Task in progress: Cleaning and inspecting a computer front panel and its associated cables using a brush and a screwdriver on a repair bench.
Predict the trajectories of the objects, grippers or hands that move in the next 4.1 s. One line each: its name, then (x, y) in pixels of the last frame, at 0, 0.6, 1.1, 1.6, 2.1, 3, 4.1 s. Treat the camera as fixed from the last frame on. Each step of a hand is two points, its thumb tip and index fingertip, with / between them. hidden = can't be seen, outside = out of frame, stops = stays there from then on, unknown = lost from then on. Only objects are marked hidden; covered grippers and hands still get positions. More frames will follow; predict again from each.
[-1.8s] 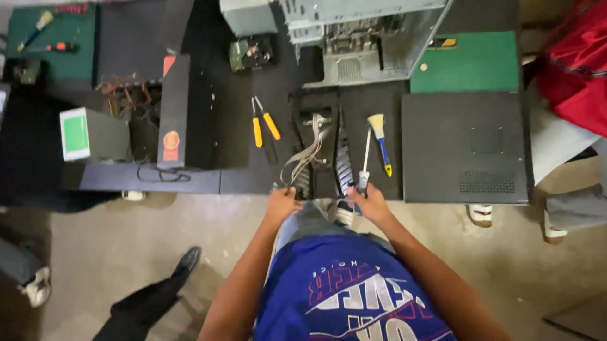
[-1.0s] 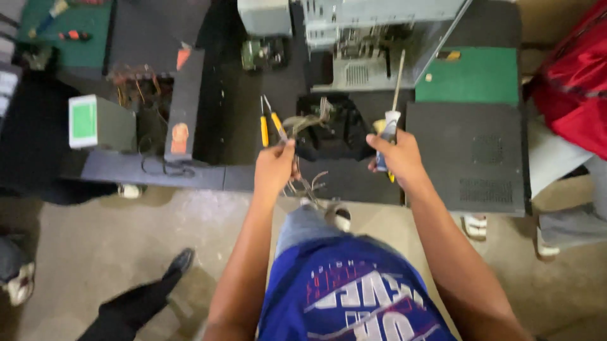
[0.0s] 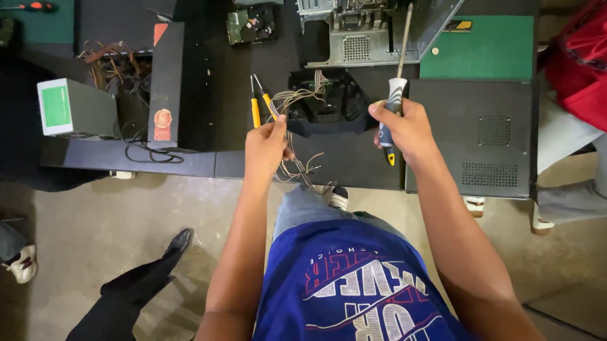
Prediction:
black computer front panel with cables: (327, 104) (327, 103) (315, 105) (313, 107) (319, 104) (333, 130) (325, 124)
screwdriver with gray and white handle: (396, 87) (389, 85) (372, 96) (367, 106) (378, 97) (381, 120) (377, 158)
left hand: (282, 120)/(287, 129) (276, 115)/(285, 128) (265, 114)/(262, 141) (264, 117)/(266, 143) (272, 111)/(270, 138) (291, 145)/(284, 167) (292, 196)/(290, 195)
right hand: (372, 108)/(378, 117) (367, 107)/(375, 107) (355, 120)/(366, 115) (354, 132)/(363, 127) (363, 122)/(372, 117) (373, 152)/(383, 143) (376, 179)/(383, 178)

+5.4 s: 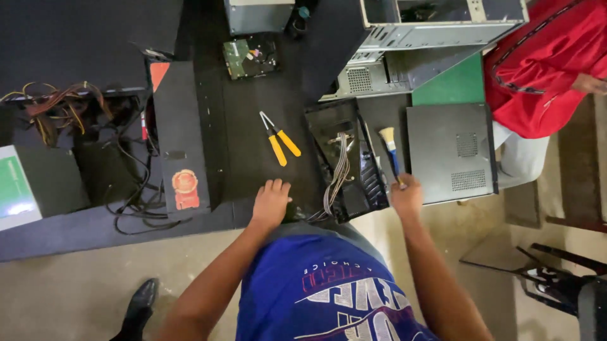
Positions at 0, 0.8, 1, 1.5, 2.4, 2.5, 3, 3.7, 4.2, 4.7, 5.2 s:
paintbrush with blue and yellow handle: (393, 156) (411, 155) (419, 157) (443, 140) (362, 180) (385, 129) (379, 183) (386, 184) (374, 181) (339, 194) (324, 199)
small flat black strip with white label: hidden (283, 181) (286, 183) (305, 184) (301, 180) (296, 182) (312, 185) (319, 201) (287, 178) (270, 203) (263, 206)
left hand: (289, 199)/(286, 186) (285, 202)/(283, 183) (288, 206)/(289, 186) (304, 209)/(306, 192) (312, 205)/(304, 186) (312, 201)/(301, 185) (356, 185)/(345, 169) (360, 202)/(336, 195) (282, 190)/(270, 177) (273, 207)/(265, 191) (263, 217)/(256, 201)
right hand: (396, 182)/(399, 177) (414, 170)/(418, 168) (432, 166)/(425, 162) (471, 132)/(457, 145) (380, 168)/(373, 166) (407, 148)/(391, 139) (393, 189)/(386, 180) (405, 185)/(389, 176) (398, 171)/(382, 171) (352, 193)/(343, 184) (328, 195)/(325, 187)

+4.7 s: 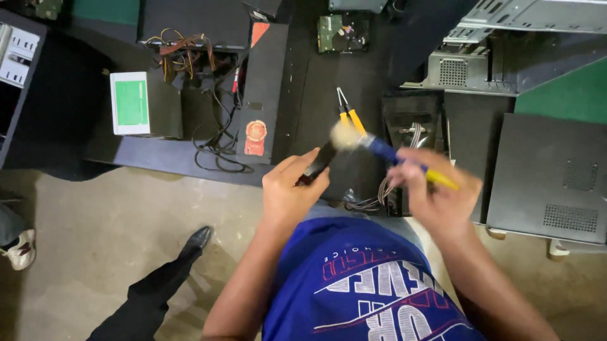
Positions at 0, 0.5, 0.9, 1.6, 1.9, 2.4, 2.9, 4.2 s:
black computer front panel with cables: (415, 137) (415, 137) (415, 137) (415, 137) (415, 137) (437, 134) (431, 137) (440, 143)
paintbrush with blue and yellow handle: (389, 153) (372, 161) (394, 140) (405, 110) (409, 107) (424, 105) (459, 104) (473, 114)
small flat black strip with white label: (320, 162) (314, 168) (310, 185) (311, 175) stops
small yellow-handled screwdriver: (352, 113) (352, 113) (352, 113) (352, 113) (352, 113) (375, 107) (382, 111) (381, 112)
left hand: (322, 169)/(318, 150) (311, 179)/(308, 162) (313, 192)/(306, 183) (317, 180)/(305, 162) (382, 149)/(367, 130) (394, 151)/(383, 141) (396, 156)/(378, 146) (390, 161)/(384, 156)
right hand: (404, 163)/(397, 154) (379, 165)/(378, 158) (404, 150)/(400, 144) (412, 105)/(415, 105) (417, 101)/(415, 101) (431, 101)/(432, 102) (466, 98)/(466, 101) (480, 115)/(481, 119)

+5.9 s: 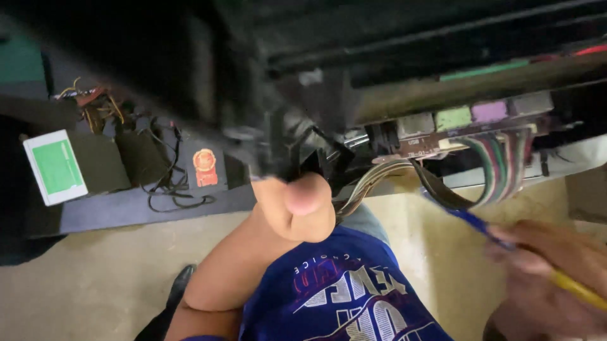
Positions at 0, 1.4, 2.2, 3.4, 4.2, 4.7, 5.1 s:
black computer front panel with cables: (417, 85) (424, 76) (368, 64) (400, 75) (420, 91) (426, 105) (414, 108)
paintbrush with blue and yellow handle: (484, 227) (403, 184) (380, 188) (592, 82) (506, 63) (499, 95) (563, 85)
left hand: (307, 186)/(296, 94) (312, 126)/(328, 98) (254, 99)/(251, 80) (313, 130)/(295, 91) (336, 127)/(322, 94) (350, 133)/(353, 149) (340, 148)/(334, 155)
right hand: (501, 248)/(487, 237) (398, 193)/(400, 195) (410, 220)/(411, 205) outside (542, 126)/(545, 94) (544, 127)/(523, 117) outside

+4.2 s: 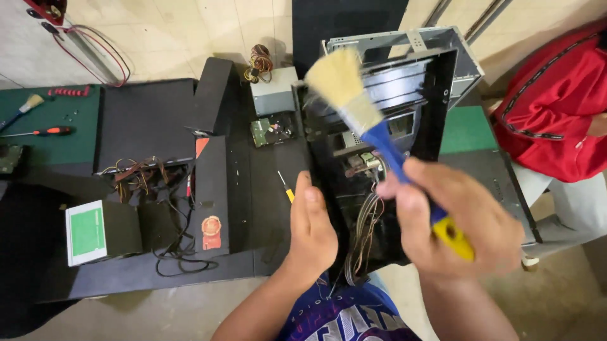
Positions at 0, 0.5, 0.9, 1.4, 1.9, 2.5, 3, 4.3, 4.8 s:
black computer front panel with cables: (375, 166) (377, 176) (369, 178) (366, 187) (372, 188) (371, 190) (358, 188) (341, 219) (337, 218)
paintbrush with blue and yellow handle: (387, 150) (396, 168) (444, 161) (373, 175) (383, 172) (411, 150) (456, 146) (394, 189) (397, 181)
left hand: (310, 193)/(305, 169) (320, 197)/(328, 210) (312, 208)/(313, 216) (312, 203)/(317, 214) (327, 202)/(332, 211) (330, 193)/(330, 209) (310, 183)/(314, 192) (297, 236)/(303, 246) (294, 233)/(297, 246)
right hand: (413, 185)/(416, 167) (420, 186)/(417, 181) (477, 180)/(475, 169) (401, 188)/(400, 187) (403, 170)/(399, 169) (437, 148)/(427, 148) (488, 136)/(470, 142) (414, 197)/(408, 194) (418, 179)/(411, 181)

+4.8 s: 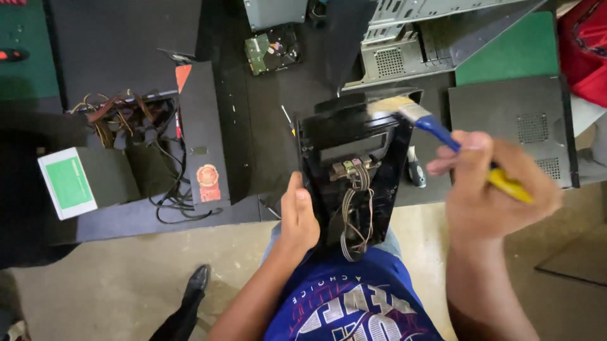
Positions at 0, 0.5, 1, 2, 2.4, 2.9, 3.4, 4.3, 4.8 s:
black computer front panel with cables: (353, 172) (326, 165) (340, 167) (357, 174) (349, 162) (363, 165) (389, 162) (378, 161) (354, 171)
paintbrush with blue and yellow handle: (444, 137) (464, 135) (404, 128) (348, 167) (488, 171) (436, 152) (451, 167) (447, 155) (421, 155)
left hand: (300, 193)/(304, 203) (273, 183)/(288, 160) (285, 183)/(308, 153) (295, 186)/(320, 174) (287, 183)/(304, 160) (302, 184)/(319, 158) (350, 191)/(351, 161) (342, 201)/(339, 173) (327, 198)/(327, 177)
right hand: (479, 139)/(464, 136) (498, 137)/(476, 134) (430, 129)/(426, 125) (366, 179)/(360, 172) (574, 175)/(511, 161) (411, 127)/(441, 108) (440, 132)/(466, 126) (416, 134)/(418, 140) (410, 130)/(408, 129)

